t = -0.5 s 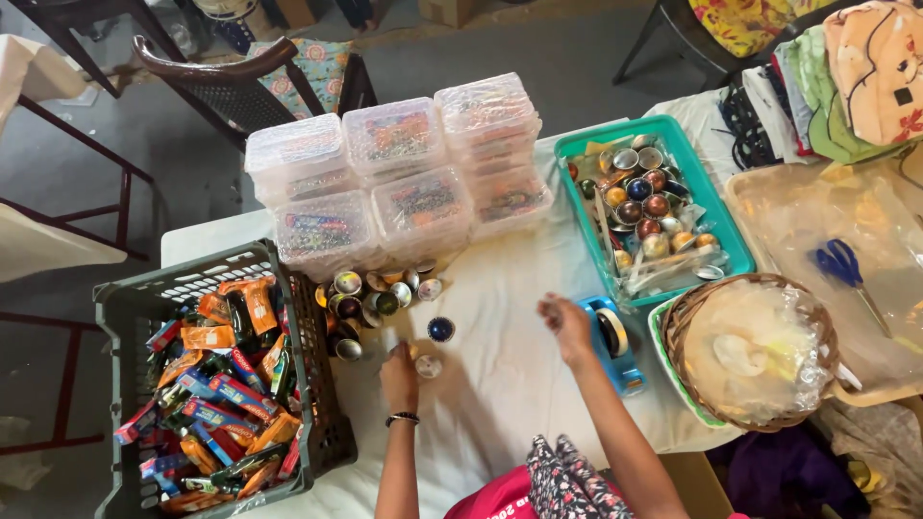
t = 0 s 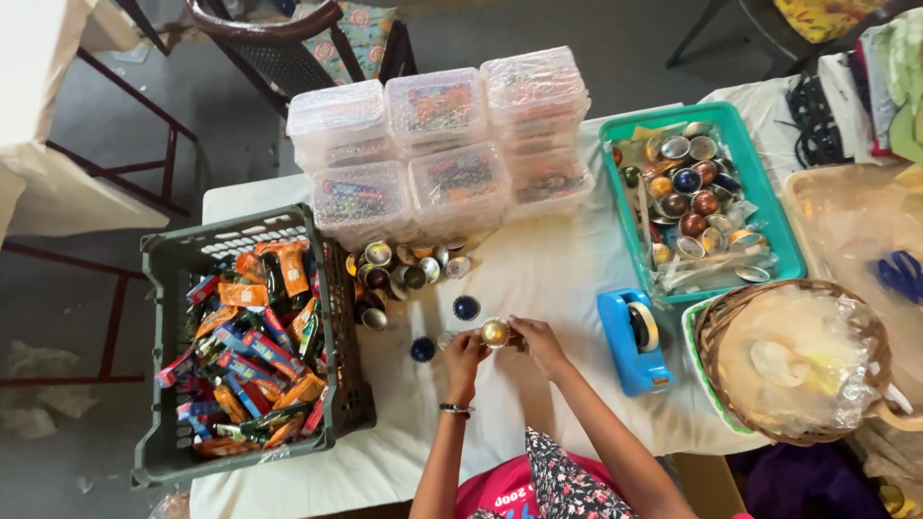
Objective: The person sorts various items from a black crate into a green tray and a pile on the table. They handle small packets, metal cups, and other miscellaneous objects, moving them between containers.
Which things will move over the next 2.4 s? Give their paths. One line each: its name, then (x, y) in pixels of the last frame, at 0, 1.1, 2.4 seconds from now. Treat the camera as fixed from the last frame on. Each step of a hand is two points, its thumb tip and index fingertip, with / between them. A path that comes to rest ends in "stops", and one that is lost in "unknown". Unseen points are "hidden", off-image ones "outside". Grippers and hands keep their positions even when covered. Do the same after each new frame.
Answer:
gold metal cup: (495, 333) (478, 337) (724, 171)
dark blue metal cup: (466, 307) (466, 307) (553, 261)
dark blue metal cup: (423, 349) (423, 349) (465, 303)
left hand: (476, 331)/(485, 332) (475, 348)/(469, 338) (494, 331)/(478, 299)
right hand: (511, 321)/(503, 327) (495, 336)/(489, 339) (566, 275)/(560, 272)

